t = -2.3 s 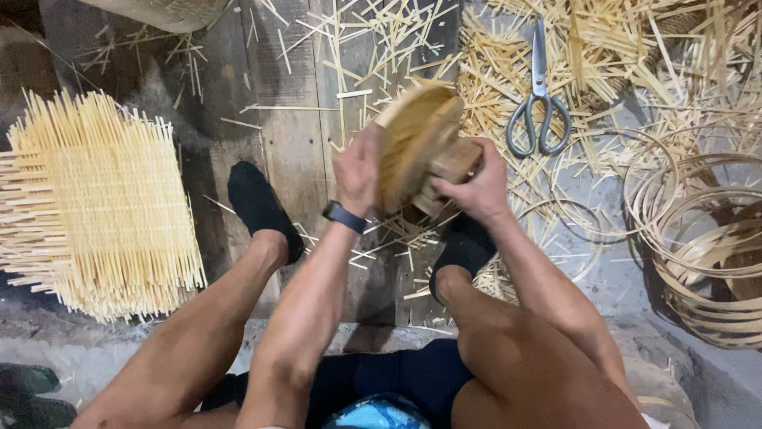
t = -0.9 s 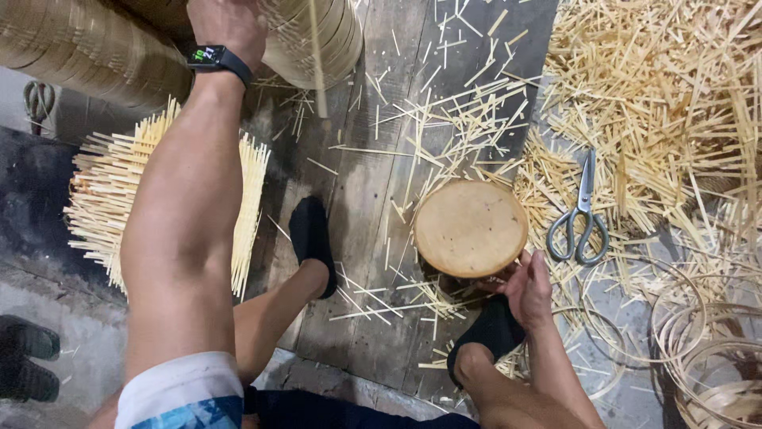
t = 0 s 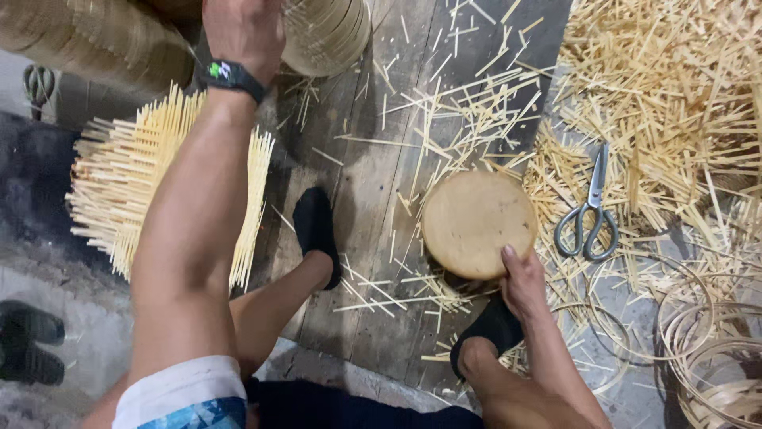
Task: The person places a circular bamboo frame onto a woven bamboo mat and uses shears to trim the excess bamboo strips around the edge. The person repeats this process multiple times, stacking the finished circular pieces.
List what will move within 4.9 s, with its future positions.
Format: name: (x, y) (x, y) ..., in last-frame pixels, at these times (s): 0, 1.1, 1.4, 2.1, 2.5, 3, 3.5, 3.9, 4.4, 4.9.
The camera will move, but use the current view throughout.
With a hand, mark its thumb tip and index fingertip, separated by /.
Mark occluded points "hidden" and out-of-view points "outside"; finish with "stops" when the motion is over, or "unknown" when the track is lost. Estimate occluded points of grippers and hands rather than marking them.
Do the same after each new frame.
round wooden mold with handle: (479, 224) (471, 203) (471, 203) hidden hidden hidden hidden hidden hidden hidden
woven bamboo mat: (179, 191) (179, 191) (190, 175) (480, 211) (488, 207) (496, 203) (503, 211) stops
thin bamboo ring: (650, 307) (650, 307) (650, 307) (650, 307) (650, 307) (650, 307) (668, 318) (694, 333) (608, 269) (565, 245)
left hand: (268, 21)/(269, 2) (249, 203)/(224, 182) (231, 192)/(218, 173) (449, 271)/(482, 250) (445, 229)/(431, 195) (454, 251)/(490, 221) (457, 264)/(489, 223) (562, 236)/(540, 248) (528, 186)/(529, 208) (492, 167)/(492, 190)
right hand: (505, 247)/(506, 231) (520, 269)/(508, 263) (526, 274)/(514, 269) (541, 249)/(538, 229) (528, 246)/(539, 230) (533, 242)/(546, 229) (618, 337)/(623, 334) (668, 381)/(673, 375) outside/(741, 261) (701, 237)/(650, 260)

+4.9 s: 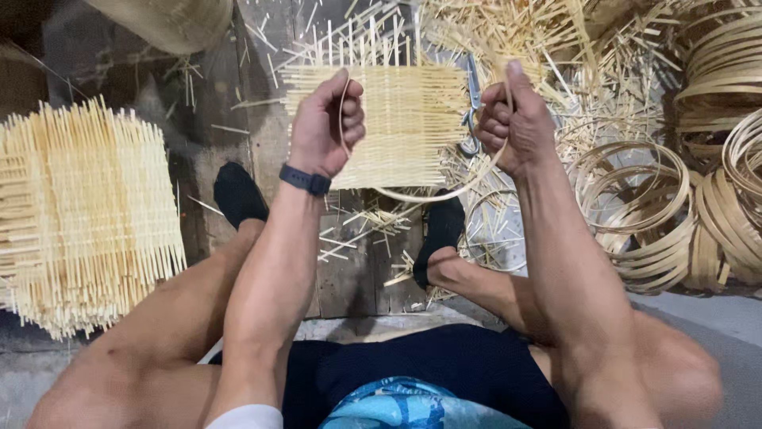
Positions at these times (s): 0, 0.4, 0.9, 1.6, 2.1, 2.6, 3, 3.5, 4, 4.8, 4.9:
thin bamboo ring: (426, 117) (393, 112) (375, 134) (377, 133) (379, 138) (379, 135) (377, 132) (377, 128) (374, 137) (379, 135) (380, 135)
left hand: (338, 71)/(348, 94) (314, 87)/(325, 100) (324, 141)/(319, 134) (325, 138)/(320, 130) (328, 139)/(323, 133) (361, 91)/(358, 77) (365, 78)/(365, 80) (368, 73)/(364, 85) (368, 81)/(360, 95) (355, 81)/(350, 104) (365, 89)/(358, 102)
right hand: (517, 63)/(493, 102) (462, 97)/(454, 101) (425, 129)/(431, 124) (425, 129)/(431, 124) (428, 136)/(431, 134) (360, 188)/(366, 134) (361, 185)/(358, 142) (390, 67)/(387, 69) (403, 79)/(407, 104) (402, 72)/(406, 95) (430, 65)/(435, 76)

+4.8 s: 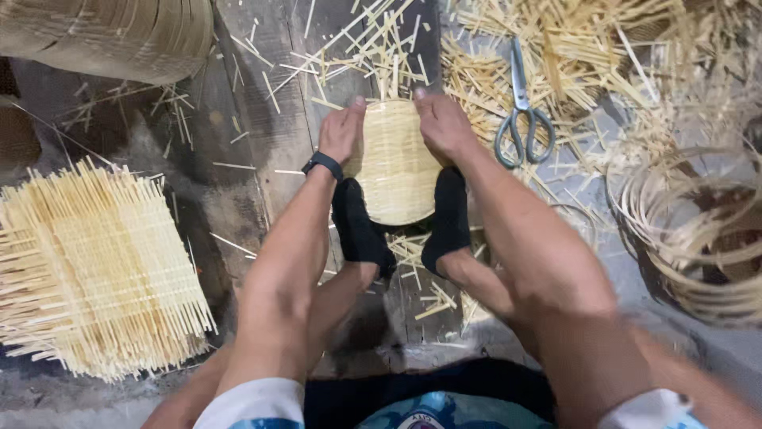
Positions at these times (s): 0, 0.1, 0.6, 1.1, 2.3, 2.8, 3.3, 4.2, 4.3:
round wooden mold with handle: hidden hidden (396, 162) (390, 162) (404, 188) (409, 192) (400, 188) (396, 199) (398, 195)
woven bamboo mat: (393, 160) (394, 161) (394, 169) (388, 166) (398, 189) (397, 190) (394, 188) (396, 197) (396, 195)
thin bamboo ring: (393, 161) (394, 161) (395, 171) (388, 167) (400, 190) (399, 191) stops
metal shears: (522, 110) (522, 110) (522, 110) (517, 126) (475, 150) (469, 149) (463, 152) (452, 149) (454, 149)
left hand: (362, 98)/(359, 118) (374, 110)/(367, 120) (387, 217)/(392, 207) (416, 176)/(344, 148) (423, 219)/(408, 155) (396, 236)/(422, 168) (435, 195)/(366, 168) (410, 234)/(403, 164) (423, 217)/(368, 167)
right hand: (416, 89)/(423, 110) (450, 84)/(457, 90) (525, 167)/(532, 163) (511, 168)/(518, 161) (497, 161)/(506, 148) (477, 165)/(501, 141) (474, 173)/(494, 148) (488, 158)/(497, 149) (494, 161)/(500, 149)

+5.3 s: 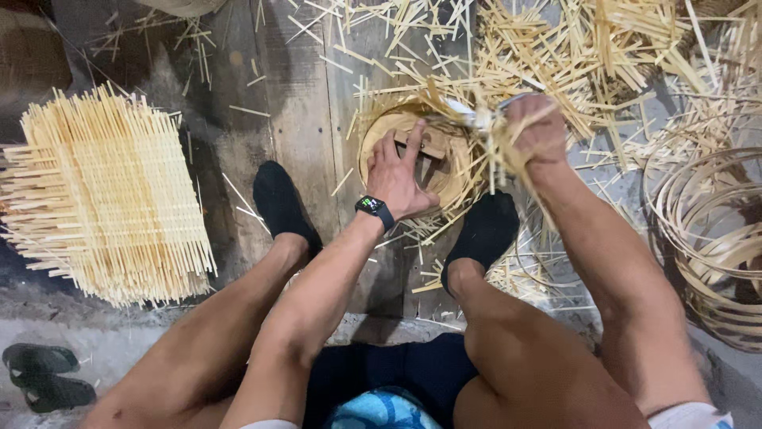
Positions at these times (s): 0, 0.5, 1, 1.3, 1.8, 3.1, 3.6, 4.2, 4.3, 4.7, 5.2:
round wooden mold with handle: (419, 160) (418, 160) (414, 164) (417, 167) (411, 167) (420, 176) (424, 170) (427, 147) (427, 151) (468, 157) (483, 161)
woven bamboo mat: (419, 160) (414, 160) (412, 163) (412, 167) (407, 165) (423, 172) (426, 168) (428, 150) (427, 154) (452, 135) (471, 137)
thin bamboo ring: (418, 161) (413, 161) (410, 163) (412, 167) (407, 165) (423, 172) (426, 168) (428, 150) (427, 154) (452, 135) (471, 137)
metal shears: (479, 117) (474, 119) (477, 123) (472, 124) (481, 122) (578, 122) stops
left hand: (433, 199)/(417, 116) (411, 202)/(431, 129) (440, 191)/(425, 138) (428, 208)/(436, 153) (408, 212)/(435, 170) (411, 113)/(407, 106) (382, 146)/(373, 142) (400, 184)/(405, 177) (398, 183)/(399, 174) (425, 156)/(420, 128) (449, 141)/(451, 109)
right hand: (508, 117)/(516, 120) (508, 124)/(518, 121) (507, 135)/(514, 122) (512, 127)/(519, 121) (510, 125)/(523, 119) (471, 169)/(482, 164) (477, 171)/(479, 172) (469, 181)/(470, 193) (468, 183)/(470, 190) (444, 178)/(466, 146) (479, 168)/(478, 146)

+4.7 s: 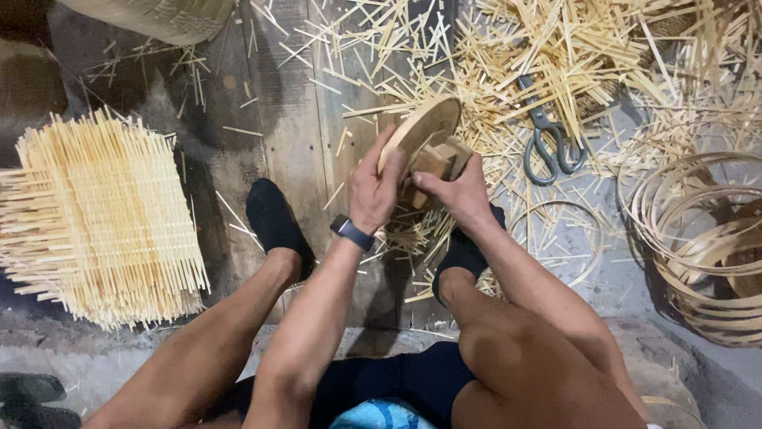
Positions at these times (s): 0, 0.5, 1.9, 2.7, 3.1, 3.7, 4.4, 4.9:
round wooden mold with handle: (436, 157) (449, 159) (519, 139) (517, 144) (462, 135) (392, 139) hidden hidden
woven bamboo mat: (419, 137) (434, 136) (344, 72) outside hidden hidden hidden hidden
thin bamboo ring: (419, 137) (434, 136) (344, 72) hidden hidden hidden hidden hidden
woven bamboo mat: (113, 219) (113, 219) (113, 219) (113, 219) (113, 219) (93, 216) (365, 138) (391, 142)
left hand: (395, 157)/(389, 132) (414, 140)/(415, 112) (344, 146)/(357, 124) outside (305, 92)/(301, 76) (190, 190)/(138, 174) (343, 218)/(364, 183) (360, 175)/(334, 143)
right hand: (415, 177)/(435, 148) (446, 167)/(446, 149) (495, 148)/(568, 115) (493, 155)/(564, 120) (498, 133)/(487, 110) (448, 157)/(443, 161) (507, 139)/(457, 139) (440, 155)/(453, 134)

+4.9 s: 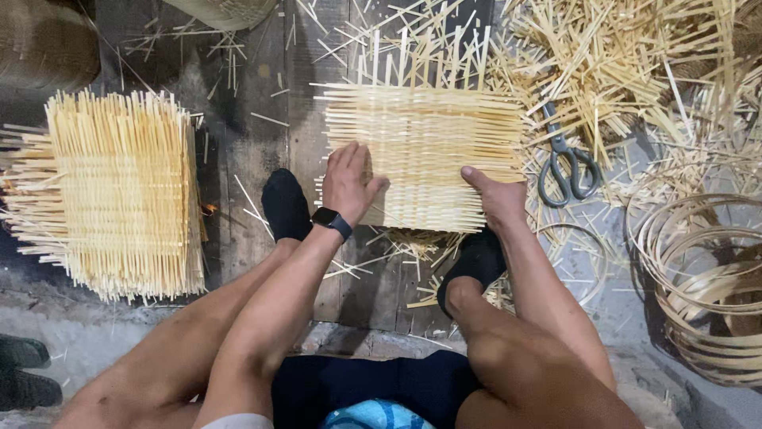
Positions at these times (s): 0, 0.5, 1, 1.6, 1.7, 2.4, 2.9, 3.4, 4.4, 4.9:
woven bamboo mat: (421, 153) (427, 148) (422, 150) (422, 150) (422, 150) (422, 150) (422, 150) (422, 150) (422, 150) (434, 127)
thin bamboo ring: (563, 267) (563, 267) (547, 272) (501, 147) (496, 140) (444, 180) (425, 155) (421, 153) (422, 154) (436, 142)
left hand: (384, 180)/(364, 146) (405, 212)/(427, 170) (403, 217)/(417, 165) (416, 79)/(432, 109) (396, 86)/(404, 119) (390, 112)/(378, 137) (367, 140)/(363, 133) (365, 145)/(359, 134) (367, 144)/(362, 135) (429, 88)/(428, 82)
right hand: (465, 172)/(479, 153) (485, 177)/(491, 172) (593, 243)/(601, 240) (575, 257)/(574, 246) (633, 185)/(612, 184) (516, 133)/(529, 171) (484, 157)/(490, 153) (480, 149)/(486, 145) (476, 148)/(485, 137) (395, 201)/(396, 160)

